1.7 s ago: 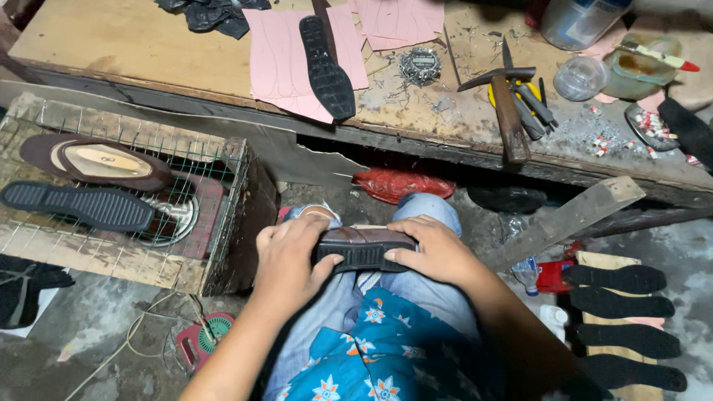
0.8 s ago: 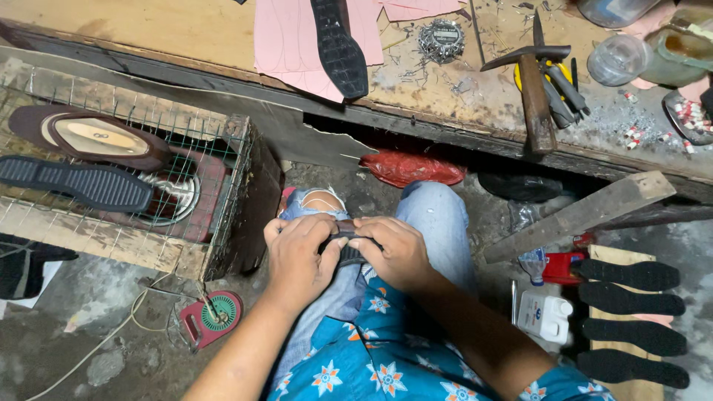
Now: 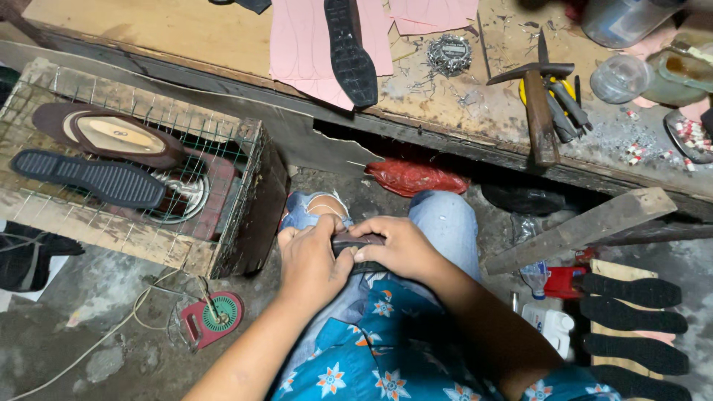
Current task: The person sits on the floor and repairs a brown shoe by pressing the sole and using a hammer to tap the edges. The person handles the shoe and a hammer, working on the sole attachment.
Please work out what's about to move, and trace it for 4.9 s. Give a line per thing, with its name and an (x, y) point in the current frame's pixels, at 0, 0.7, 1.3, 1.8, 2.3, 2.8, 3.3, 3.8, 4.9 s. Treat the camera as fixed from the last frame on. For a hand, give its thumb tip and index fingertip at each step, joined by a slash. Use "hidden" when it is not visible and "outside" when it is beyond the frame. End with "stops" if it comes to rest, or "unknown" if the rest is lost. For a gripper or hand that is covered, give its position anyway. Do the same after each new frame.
brown shoe with black sole: (354, 246) (342, 252) (340, 254) (360, 236) (395, 221) (403, 222) (380, 229) (359, 228) (351, 243)
left hand: (350, 252)/(338, 231) (322, 252)/(316, 243) (320, 254)/(307, 240) (343, 246)/(335, 214) (403, 241)/(398, 190) (408, 240)/(407, 193) (378, 241)/(372, 194) (363, 237)/(359, 188) (342, 240)/(343, 215)
right hand: (357, 257)/(352, 235) (347, 264)/(342, 238) (336, 255)/(346, 227) (374, 244)/(377, 219) (401, 237)/(398, 204) (414, 228)/(418, 210) (391, 235)/(386, 205) (372, 232)/(371, 220) (356, 244)/(361, 232)

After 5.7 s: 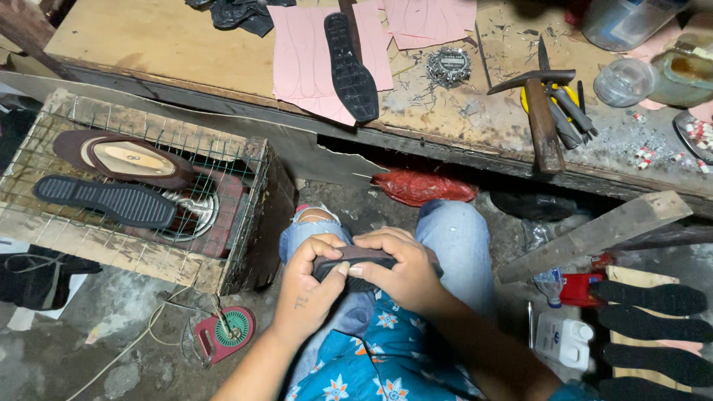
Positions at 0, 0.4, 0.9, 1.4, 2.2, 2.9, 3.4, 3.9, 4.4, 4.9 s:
brown shoe with black sole: (365, 265) (354, 261) (364, 241) (391, 236) (398, 237) (401, 235) (400, 240) (401, 236) stops
left hand: (345, 270)/(338, 259) (321, 262)/(317, 242) (337, 259)/(308, 202) (357, 276)/(376, 209) (379, 271)/(391, 210) (415, 254)/(413, 216) stops
right hand: (355, 273)/(360, 248) (357, 288)/(356, 236) (375, 235)/(373, 208) (427, 234)/(439, 183) (434, 240)/(438, 216) (426, 244)/(430, 227) (436, 251)/(449, 231) (436, 245)/(447, 228) (432, 248)/(445, 236) (428, 250)/(435, 239)

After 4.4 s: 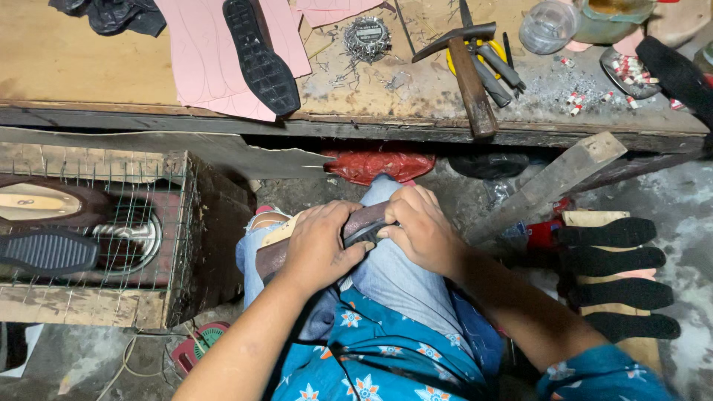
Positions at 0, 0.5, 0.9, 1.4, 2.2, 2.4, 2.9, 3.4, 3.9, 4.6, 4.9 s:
brown shoe with black sole: (348, 228) (345, 228) (325, 239) (331, 240) (332, 243) (332, 241) (332, 252) (333, 234) (318, 242) (334, 224) (336, 224)
hammer with wooden handle: (468, 78) (468, 78) (468, 78) (468, 78) (468, 78) (468, 78) (468, 78) hidden hidden (483, 48) (422, 176)
left hand: (368, 247)/(360, 209) (370, 246)/(362, 208) (378, 240)/(366, 201) (379, 237)/(367, 205) (381, 244)/(368, 210) (380, 243)/(367, 209) (383, 250)/(369, 218) (296, 275)/(266, 229) (295, 265)/(273, 234) (288, 231)/(283, 212) (291, 228)/(286, 212)
right hand: (383, 234)/(392, 220) (379, 237)/(383, 224) (380, 230)/(382, 219) (380, 226)/(389, 208) (394, 232)/(395, 209) (391, 231)/(397, 217) (395, 236)/(407, 207) (394, 209)/(391, 194) (354, 241)/(353, 208) (477, 84)/(499, 58) (425, 208)/(418, 188)

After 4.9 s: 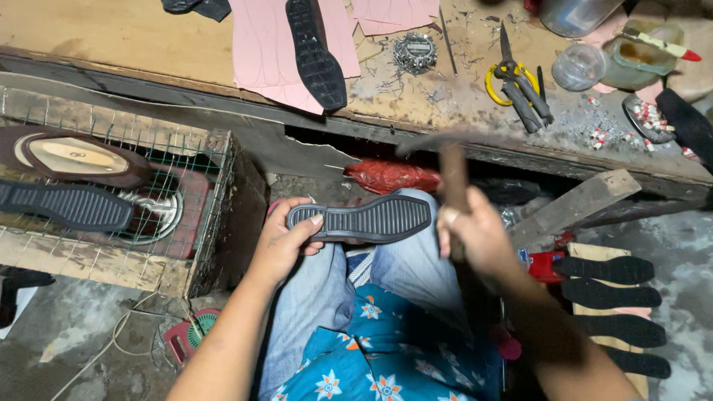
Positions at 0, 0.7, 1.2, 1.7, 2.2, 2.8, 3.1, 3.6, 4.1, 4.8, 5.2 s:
brown shoe with black sole: (359, 222) (355, 220) (356, 220) (352, 230) (355, 225) (353, 228) (349, 228) (340, 232) (337, 255) (333, 251) (340, 259)
hammer with wooden handle: (453, 184) (403, 249) (423, 239) (405, 253) (424, 240) (394, 254) (365, 231) (407, 219) (398, 234) (357, 211) (397, 227)
left hand: (316, 219)/(311, 204) (318, 217)/(313, 203) (316, 218)/(311, 203) (317, 229)/(311, 210) (313, 213)/(311, 204) (305, 212)/(311, 209) (307, 223)/(312, 208) (299, 221)/(303, 189) (310, 227)/(323, 204) (325, 225)/(322, 208) (328, 244)/(332, 230)
right hand: (449, 216)/(443, 198) (415, 268)/(411, 249) (424, 267)/(436, 258) (384, 252)/(371, 240) (418, 240)/(414, 228) (370, 270)/(353, 233) (362, 249)/(350, 215) (399, 231)/(389, 220) (380, 232)/(378, 226) (342, 230)/(353, 214) (369, 231)/(376, 236)

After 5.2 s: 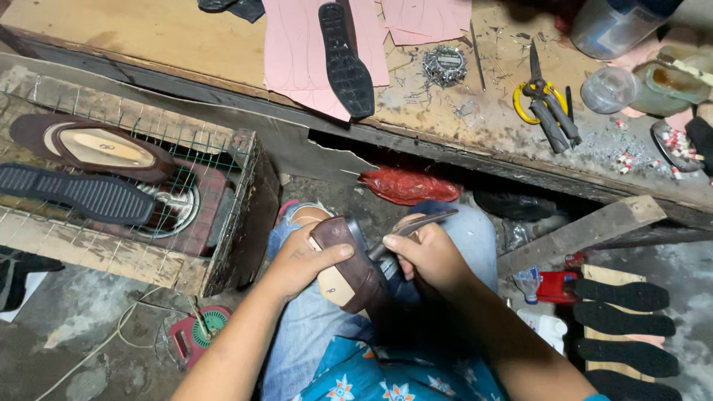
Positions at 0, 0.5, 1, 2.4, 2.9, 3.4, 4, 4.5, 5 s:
brown shoe with black sole: (356, 267) (356, 276) (333, 233) (317, 204) (324, 202) (316, 205) (319, 208) (327, 198) (319, 223)
hammer with wooden handle: (419, 239) (414, 241) (426, 233) (385, 268) (385, 271) (389, 260) (387, 244) (391, 227) (373, 279)
left hand: (347, 251)/(350, 237) (342, 265)/(348, 249) (345, 260)/(333, 213) (313, 201)/(296, 187) (321, 202)/(295, 186) (315, 206)/(288, 188) (317, 207)/(292, 186) (334, 208)/(294, 181) (304, 226)/(287, 201)
right hand: (388, 241)/(393, 247) (385, 238)/(390, 237) (397, 240)/(407, 229) (361, 262)/(371, 261) (355, 266)/(366, 266) (365, 252)/(374, 256) (357, 237)/(367, 239) (350, 227)/(363, 230) (343, 290)/(359, 261)

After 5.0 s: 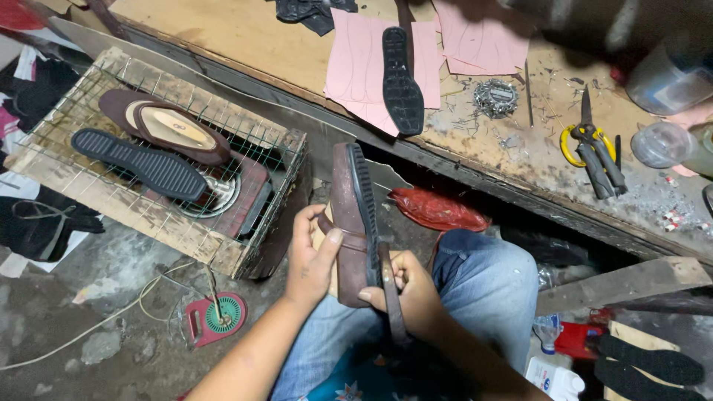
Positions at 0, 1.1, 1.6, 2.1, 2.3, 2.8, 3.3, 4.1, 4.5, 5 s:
brown shoe with black sole: (352, 227) (349, 267) (352, 269) (357, 271) (350, 269) (342, 268) (351, 272) (362, 285) (374, 283) (374, 263)
hammer with wooden handle: (394, 292) (412, 249) (415, 251) (419, 232) (416, 256) (408, 268) (418, 276) (439, 268) (449, 274) (446, 307)
left hand: (338, 228)/(325, 202) (344, 176)/(367, 195) (352, 178)/(366, 192) (362, 179)/(370, 202) (353, 179)/(364, 200) (347, 178)/(356, 205) (340, 179)/(348, 194) (360, 216)/(367, 231) (401, 289)/(378, 235) (388, 290)/(376, 219)
right hand: (363, 296)/(383, 272) (375, 257)/(388, 259) (384, 247)/(396, 249) (384, 231)/(395, 235) (381, 252)/(393, 255) (371, 269)/(386, 268) (384, 279)/(398, 278) (408, 266)/(419, 264) (426, 274)/(434, 276) (411, 289)/(426, 292)

